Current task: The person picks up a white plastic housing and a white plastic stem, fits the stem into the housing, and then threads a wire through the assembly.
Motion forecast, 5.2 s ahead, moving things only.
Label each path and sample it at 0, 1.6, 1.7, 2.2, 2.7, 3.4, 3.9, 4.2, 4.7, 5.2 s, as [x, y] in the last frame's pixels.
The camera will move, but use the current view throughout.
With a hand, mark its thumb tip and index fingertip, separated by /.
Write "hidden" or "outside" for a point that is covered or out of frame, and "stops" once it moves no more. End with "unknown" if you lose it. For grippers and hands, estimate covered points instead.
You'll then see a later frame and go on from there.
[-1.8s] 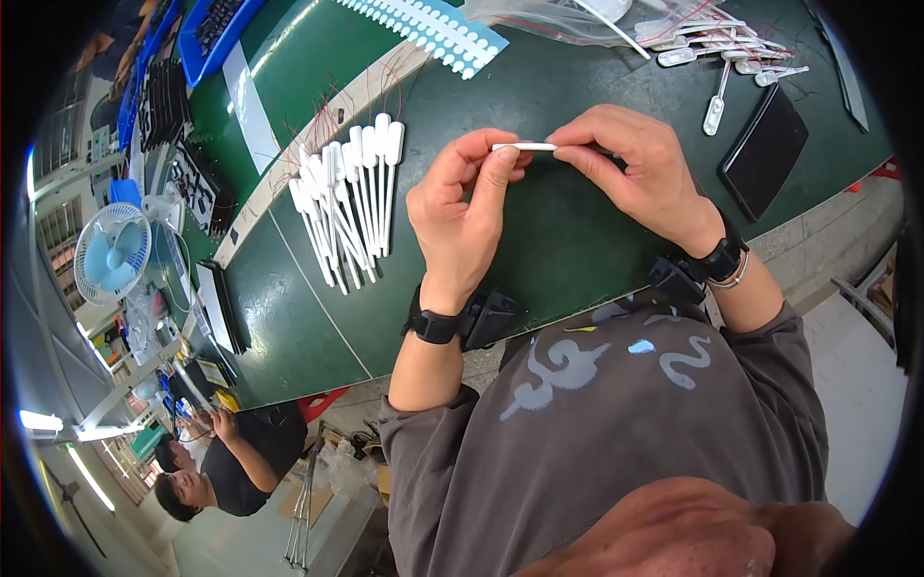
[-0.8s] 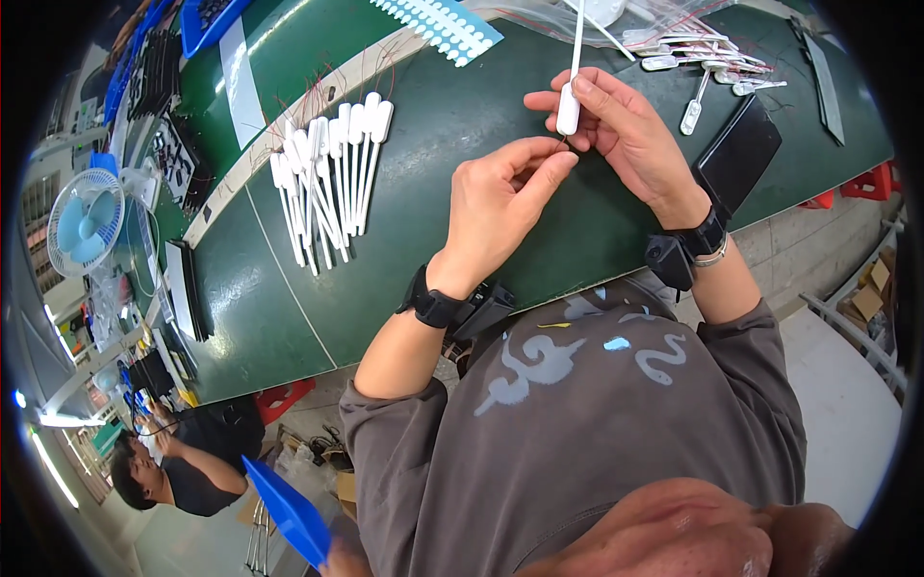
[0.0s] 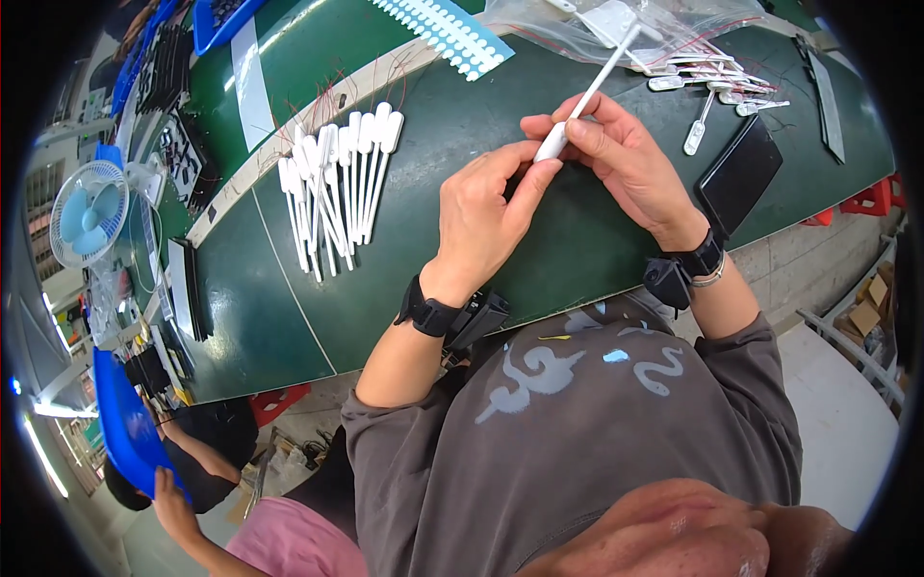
assembled white plastic stem with wires: [585, 98] [448, 258] [436, 219] [453, 207] [411, 168] stops
white stem half with hollow housing: hidden hidden hidden hidden hidden [469, 149] [512, 158] [507, 173] [520, 191] [524, 158]
white stem cover half with hole: hidden hidden hidden hidden hidden [467, 148] [511, 155] [506, 170] [517, 190] [517, 157]
small component with red and black wires: hidden hidden hidden hidden hidden [523, 71] [520, 78] [519, 82] [517, 87] [526, 95]
left hand: [548, 165]/[541, 159] [395, 248]/[391, 241] [394, 226]/[390, 226] [405, 168]/[382, 157] [314, 124]/[298, 126] [463, 164]/[445, 160] [507, 168]/[506, 171] [509, 169]/[515, 178] [516, 188]/[520, 193] [516, 193]/[503, 196]
right hand: [581, 120]/[551, 115] [559, 151]/[543, 153] [556, 154]/[541, 156] [545, 176]/[526, 162] [486, 227]/[446, 220] [528, 112]/[489, 95] [536, 120]/[507, 116] [532, 128]/[509, 125] [525, 141]/[506, 134] [517, 167]/[497, 133]

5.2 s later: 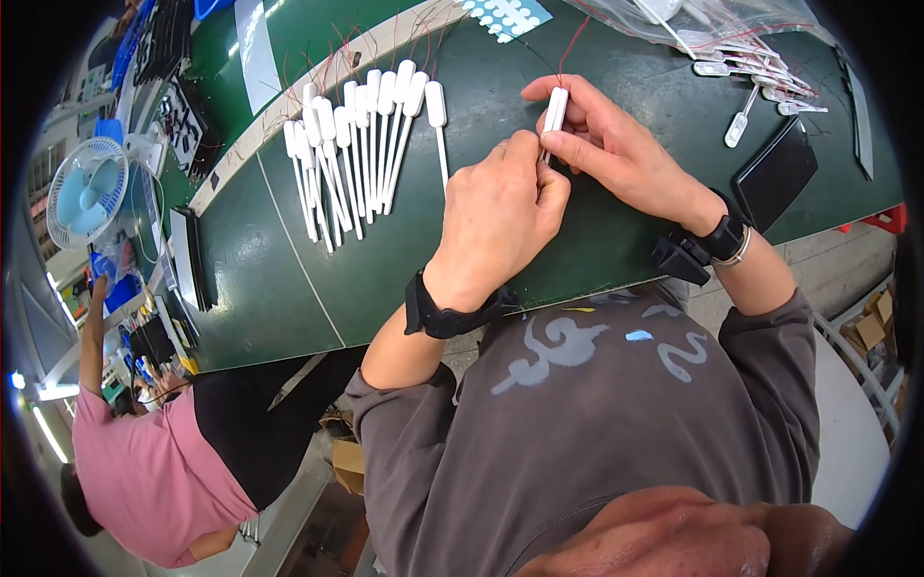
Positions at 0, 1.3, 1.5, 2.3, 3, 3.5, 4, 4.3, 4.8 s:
white stem half with hollow housing: [554, 130] [602, 129] [568, 157] [567, 157] [480, 117] [482, 107] [496, 84] [539, 101] [545, 101]
white stem cover half with hole: [547, 128] [344, 85] [488, 126] [478, 93] stops
small component with red and black wires: [562, 62] [559, 133] [557, 147] [557, 147] [562, 153] [565, 142] [584, 100] [555, 139] [565, 131]
left hand: [543, 167]/[530, 169] [440, 106]/[435, 126] [484, 117]/[494, 144] [531, 119]/[531, 124] [467, 88]/[485, 92] [483, 90]/[497, 95] [485, 109]/[494, 95] [532, 125]/[532, 102] [534, 123]/[531, 111]
right hand: [548, 139]/[526, 101] [592, 93]/[568, 54] [563, 105]/[536, 69] [598, 61]/[558, 65] [575, 148]/[566, 136] [576, 147]/[569, 133] [593, 97]/[579, 96] [569, 134]/[561, 129] [577, 114]/[558, 104]

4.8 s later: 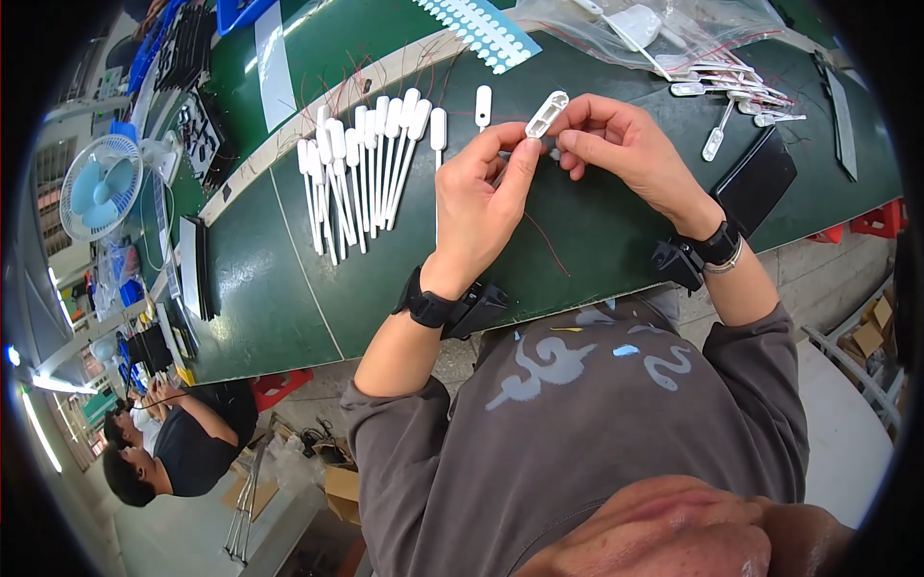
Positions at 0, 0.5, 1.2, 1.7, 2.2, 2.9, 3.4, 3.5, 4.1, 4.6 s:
white stem half with hollow housing: [539, 125] [494, 105] [526, 118] [505, 102] [554, 145] [551, 140] [533, 158] [533, 152] [549, 144] [548, 143]
small component with red and black wires: [556, 151] [568, 157] [582, 163] [571, 155] [556, 144] [561, 140] [547, 152] stops
left hand: [528, 145]/[526, 135] [492, 124]/[491, 114] [517, 140]/[524, 137] [498, 129]/[500, 122] [542, 150]/[564, 155] [542, 158]/[560, 164] [544, 166]/[538, 135] [540, 162]/[536, 130] [538, 160]/[537, 141] [535, 158]/[535, 141]
right hand: [567, 136]/[550, 129] [603, 127]/[594, 115] [601, 169]/[593, 158] [609, 197]/[589, 186] [602, 146]/[571, 128] [604, 104]/[575, 77] [567, 139]/[547, 131] [565, 136]/[550, 131] [559, 139]/[553, 142] [558, 141]/[548, 145]

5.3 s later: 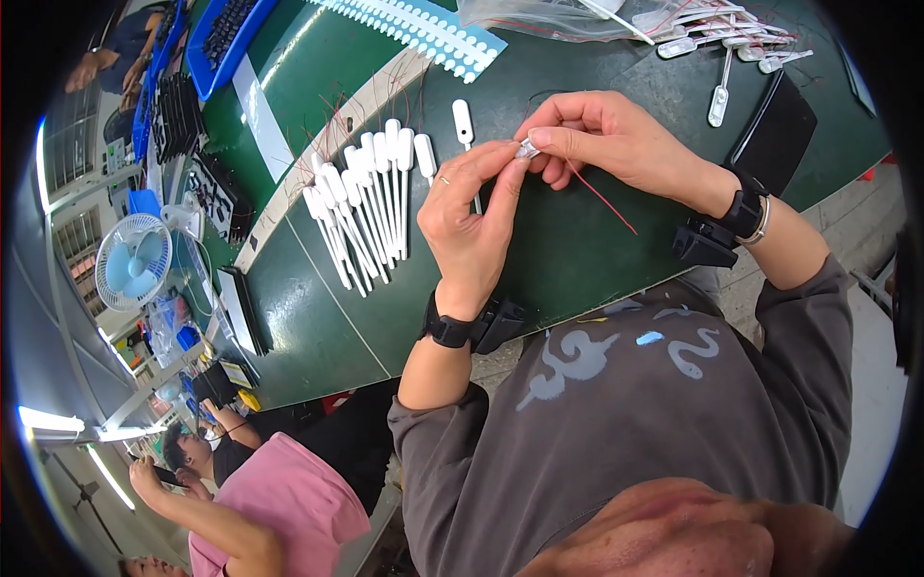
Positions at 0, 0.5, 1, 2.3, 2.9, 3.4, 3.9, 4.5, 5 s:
white stem half with hollow housing: [525, 150] [526, 150] [534, 145] [539, 164] [540, 167] [541, 168] [510, 166] [499, 103] [496, 114]
small component with red and black wires: [528, 150] [530, 149] [534, 152] [539, 170] [540, 171] [541, 171] [535, 142] [547, 80] [539, 96]
left hand: [519, 167]/[509, 153] [516, 167]/[509, 152] [521, 172]/[517, 154] [522, 178]/[524, 174] [526, 178]/[528, 177] [528, 174]/[532, 173] [468, 153]/[473, 145] [502, 162]/[486, 155] [478, 165]/[499, 154]
right hand: [539, 135]/[524, 148] [540, 136]/[520, 146] [537, 150]/[525, 148] [550, 170]/[541, 160] [551, 172]/[542, 162] [548, 165]/[545, 161] [545, 130]/[540, 133] [567, 69]/[546, 71] [559, 85]/[543, 81]

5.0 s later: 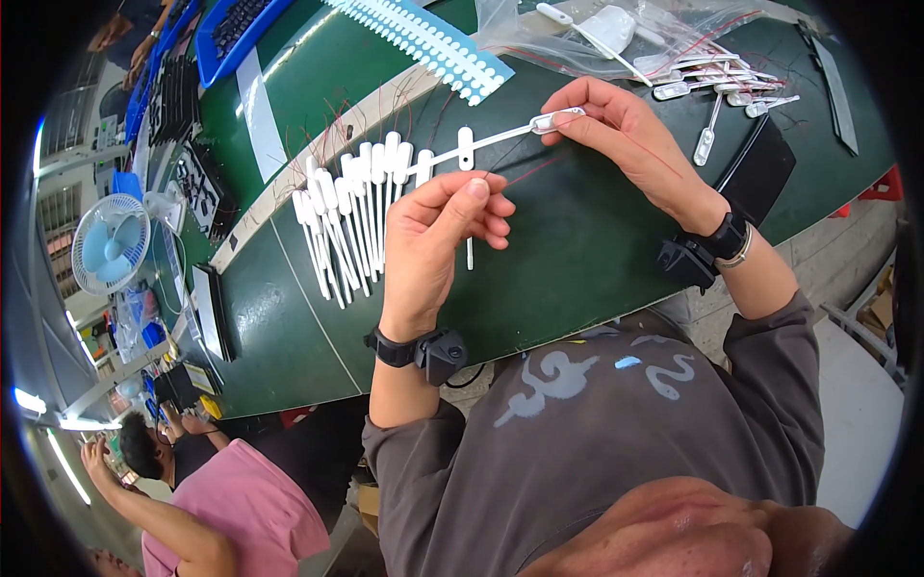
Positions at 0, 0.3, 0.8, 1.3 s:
white stem half with hollow housing: [500, 138] [506, 159] [503, 177] [523, 183]
small component with red and black wires: [543, 125] [536, 145] [535, 156] [530, 179]
left hand: [478, 185]/[497, 177] [463, 182]/[488, 174] [458, 179]/[444, 152] [509, 201]/[506, 184]
right hand: [563, 117]/[547, 112] [553, 135]/[539, 135] [548, 147]/[539, 148] [544, 166]/[536, 171]

